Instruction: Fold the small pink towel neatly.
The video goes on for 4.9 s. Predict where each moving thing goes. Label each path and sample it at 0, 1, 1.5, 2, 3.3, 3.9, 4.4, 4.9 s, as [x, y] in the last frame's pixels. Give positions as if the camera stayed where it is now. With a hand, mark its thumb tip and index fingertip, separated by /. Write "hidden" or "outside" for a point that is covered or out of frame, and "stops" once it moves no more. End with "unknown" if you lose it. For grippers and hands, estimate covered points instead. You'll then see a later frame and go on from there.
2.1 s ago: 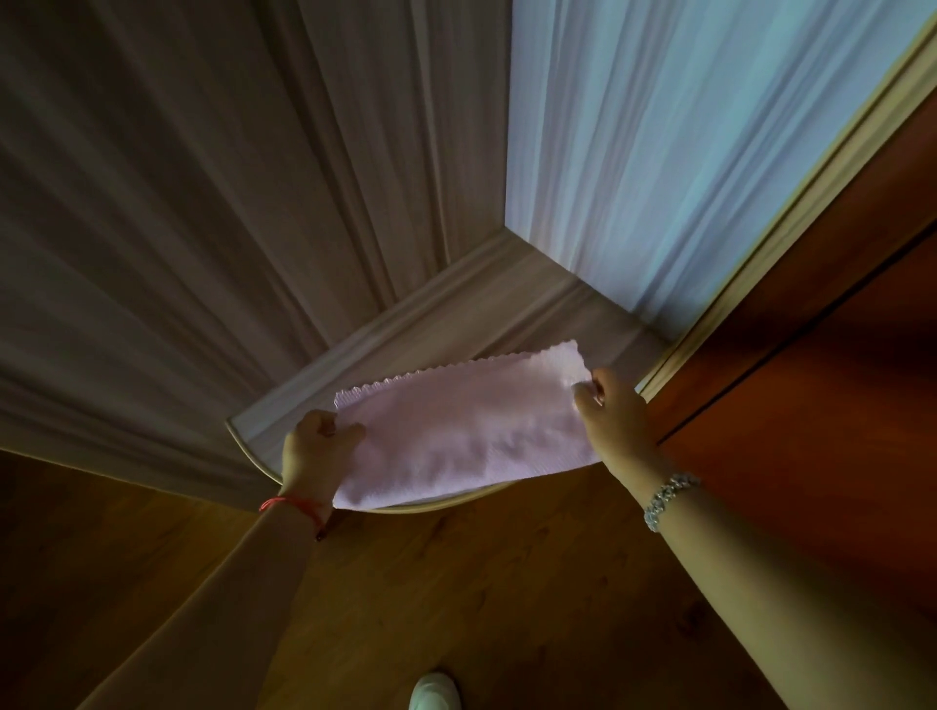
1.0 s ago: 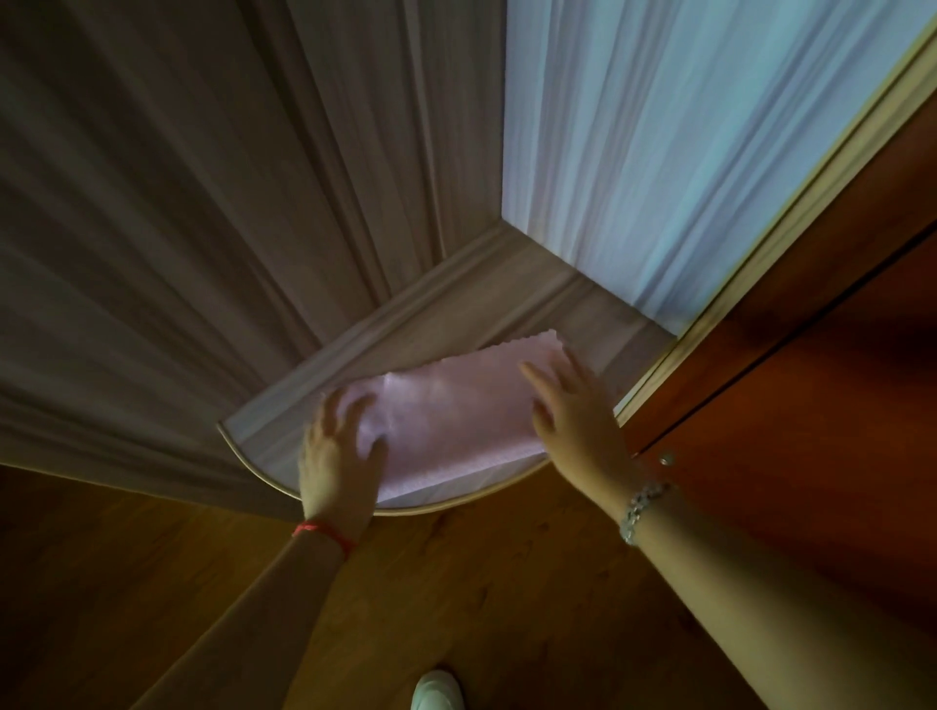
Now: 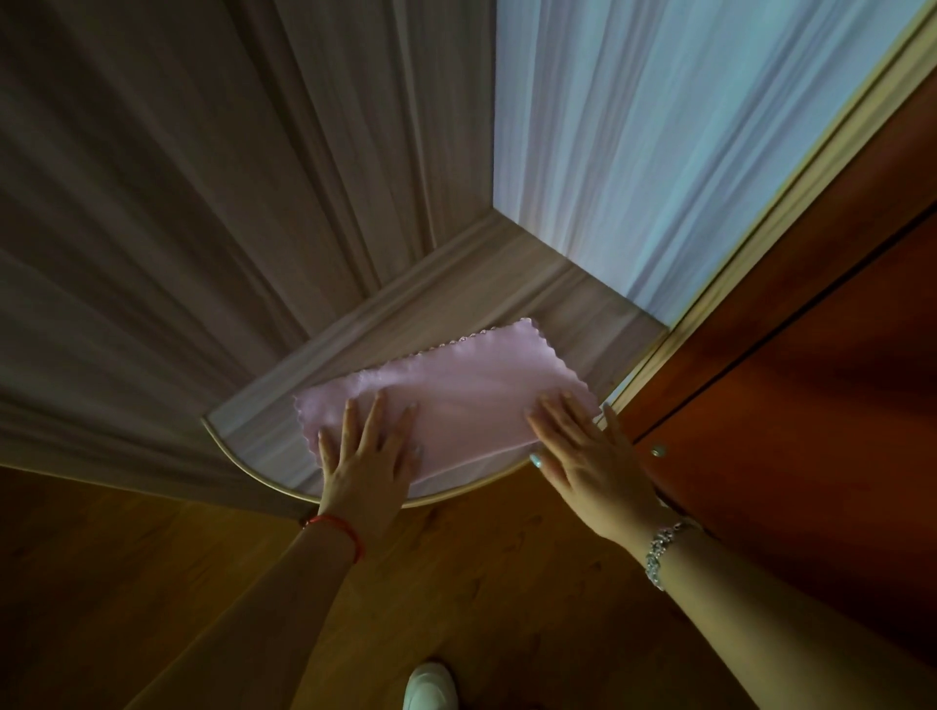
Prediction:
small pink towel: [444, 404] [450, 397] [463, 399] [466, 404] [502, 405] [517, 389] [516, 382] [517, 381]
left hand: [415, 451]/[406, 399] [387, 405]/[386, 366] [384, 436]/[380, 446] [411, 460]/[392, 454] [435, 414]/[443, 407] [465, 373]/[469, 386] [464, 363]/[474, 372] [508, 388]/[502, 349]
right hand: [536, 444]/[535, 417] [509, 455]/[499, 413] [522, 431]/[526, 403] [531, 518]/[488, 445] [566, 387]/[565, 421] [577, 349]/[577, 353] [569, 354]/[564, 340] [541, 389]/[534, 352]

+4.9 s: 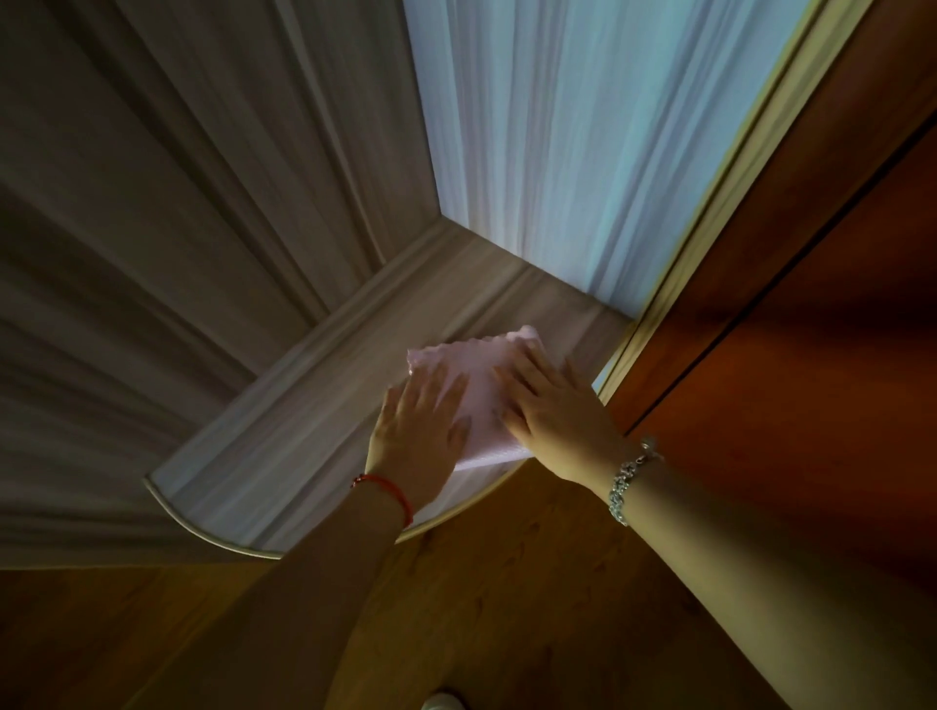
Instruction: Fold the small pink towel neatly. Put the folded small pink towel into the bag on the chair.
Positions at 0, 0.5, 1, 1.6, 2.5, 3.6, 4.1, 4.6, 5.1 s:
small pink towel: [479, 398] [478, 404] [481, 402] [479, 412] [221, 662] hidden hidden hidden hidden
left hand: [467, 408]/[460, 365] [459, 420]/[443, 371] [422, 397]/[397, 399] [425, 417]/[425, 430] [25, 687]/[34, 694] unknown
right hand: [502, 406]/[496, 364] [508, 416]/[510, 375] [531, 379]/[551, 361] [522, 400]/[532, 404] [346, 462]/[335, 520] unknown

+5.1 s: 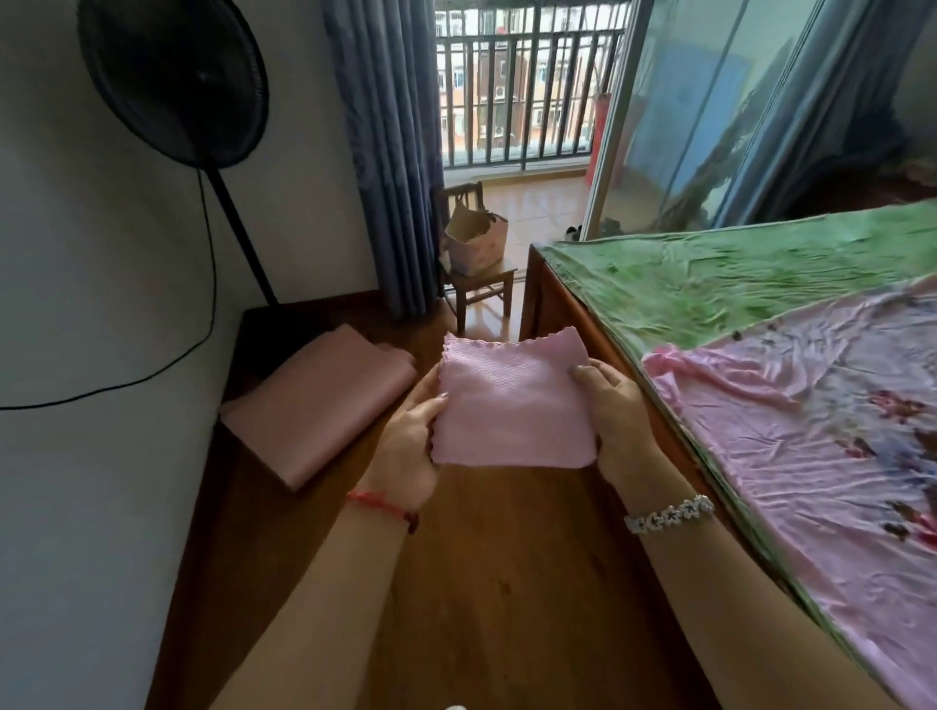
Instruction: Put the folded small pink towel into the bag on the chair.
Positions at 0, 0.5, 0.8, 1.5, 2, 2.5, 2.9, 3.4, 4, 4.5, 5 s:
small pink towel: [514, 403] [483, 295] [492, 233] [488, 170] [487, 152] [497, 139] [485, 146] [465, 166] [459, 200] [464, 216] [468, 223]
left hand: [454, 427]/[443, 383] [438, 288]/[444, 265] [455, 230]/[457, 213] [458, 167]/[465, 155] [461, 150]/[467, 141] [474, 138]/[479, 132] [464, 146]/[468, 144] [447, 166]/[449, 166] [445, 201]/[446, 197] [452, 214]/[454, 211] [456, 217]/[457, 222]
right hand: [571, 367]/[557, 366] [524, 265]/[512, 266] [526, 207]/[517, 209] [511, 148]/[507, 153] [509, 134]/[505, 137] [514, 125]/[510, 125] [500, 133]/[497, 134] [480, 155]/[477, 157] [473, 196]/[470, 195] [477, 213]/[477, 217] [495, 198]/[494, 207]

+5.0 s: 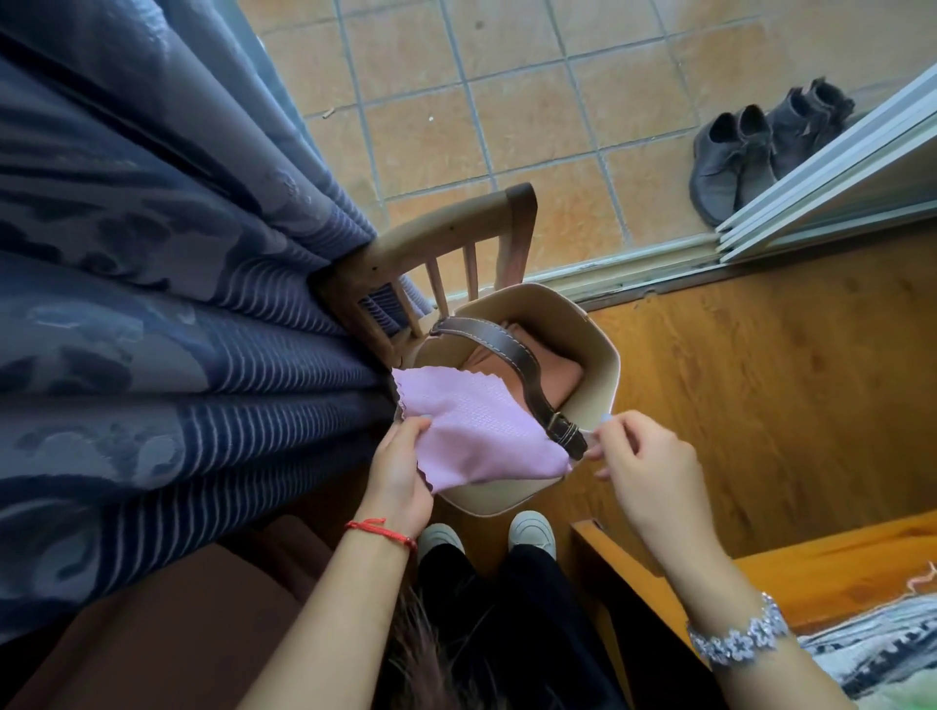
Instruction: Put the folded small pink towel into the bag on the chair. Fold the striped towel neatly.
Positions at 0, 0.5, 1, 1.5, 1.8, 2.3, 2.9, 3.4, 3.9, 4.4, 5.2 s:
small pink towel: [476, 429] [479, 408] [470, 397] [494, 405] [500, 401] [501, 396] [500, 397] [497, 398] [498, 398] [507, 408] [507, 408]
left hand: [430, 416]/[433, 397] [446, 399]/[455, 385] [430, 411]/[438, 397] [465, 430]/[469, 409] [479, 436]/[466, 411] [475, 418]/[469, 406] [472, 428]/[469, 415] [486, 437]/[460, 394] [494, 437]/[461, 390] [417, 384]/[429, 369] unknown
right hand: [608, 416]/[596, 448] [518, 374]/[526, 408] [519, 369]/[504, 347] [527, 357]/[517, 332] [544, 368]/[534, 347] [521, 354]/[517, 352] [529, 359]/[531, 361] [521, 383]/[517, 367] [522, 392]/[520, 376] [555, 328]/[540, 308] unknown

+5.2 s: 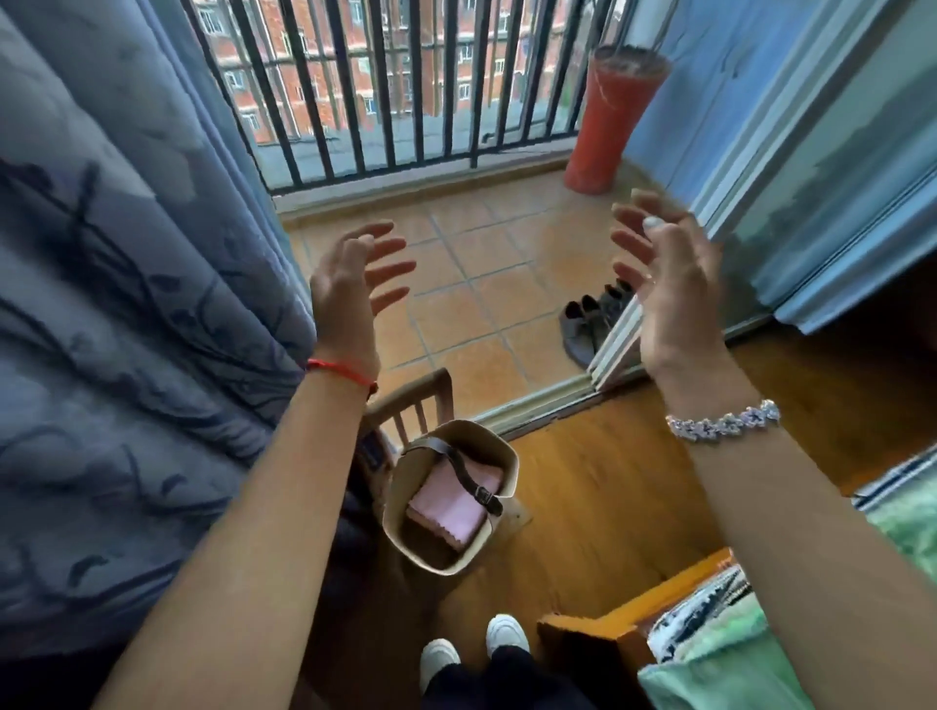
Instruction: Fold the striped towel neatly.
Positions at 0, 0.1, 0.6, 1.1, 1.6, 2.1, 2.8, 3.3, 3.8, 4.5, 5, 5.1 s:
left hand: [367, 242]/[393, 227] [381, 226]/[410, 213] [497, 175]/[529, 164] [666, 147]/[690, 144] [912, 48]/outside outside outside outside outside outside outside outside
right hand: [644, 221]/[633, 194] [693, 219]/[683, 192] outside outside outside outside outside outside outside outside outside outside

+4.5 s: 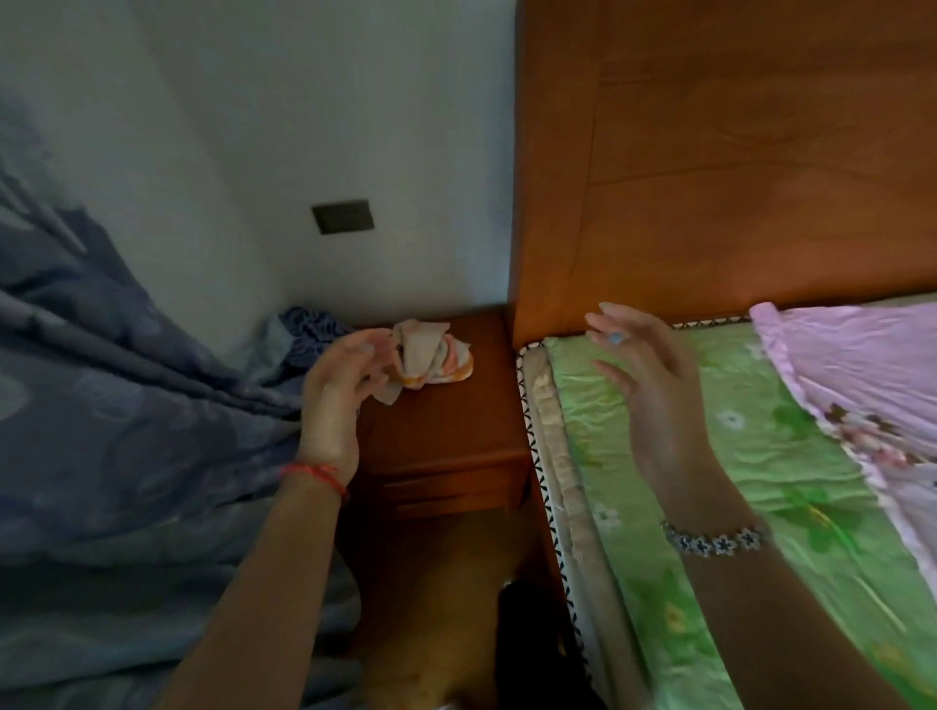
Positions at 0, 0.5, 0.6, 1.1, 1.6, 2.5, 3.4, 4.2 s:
white and orange striped towel: [426, 356] [426, 356] [426, 356] [426, 356] [422, 350] [419, 350] [459, 324] [447, 359]
left hand: [370, 342]/[391, 335] [374, 278]/[388, 271] [380, 277]/[392, 269] [392, 310]/[392, 303] [423, 367]/[410, 349] [399, 311]/[399, 320] [387, 297]/[393, 286] [361, 339]/[360, 342]
right hand: [610, 333]/[601, 307] [523, 246]/[512, 233] [509, 248]/[499, 237] [482, 286]/[476, 277] [459, 341]/[461, 331] [450, 329]/[448, 327] [494, 268]/[499, 265] [488, 299]/[484, 296]

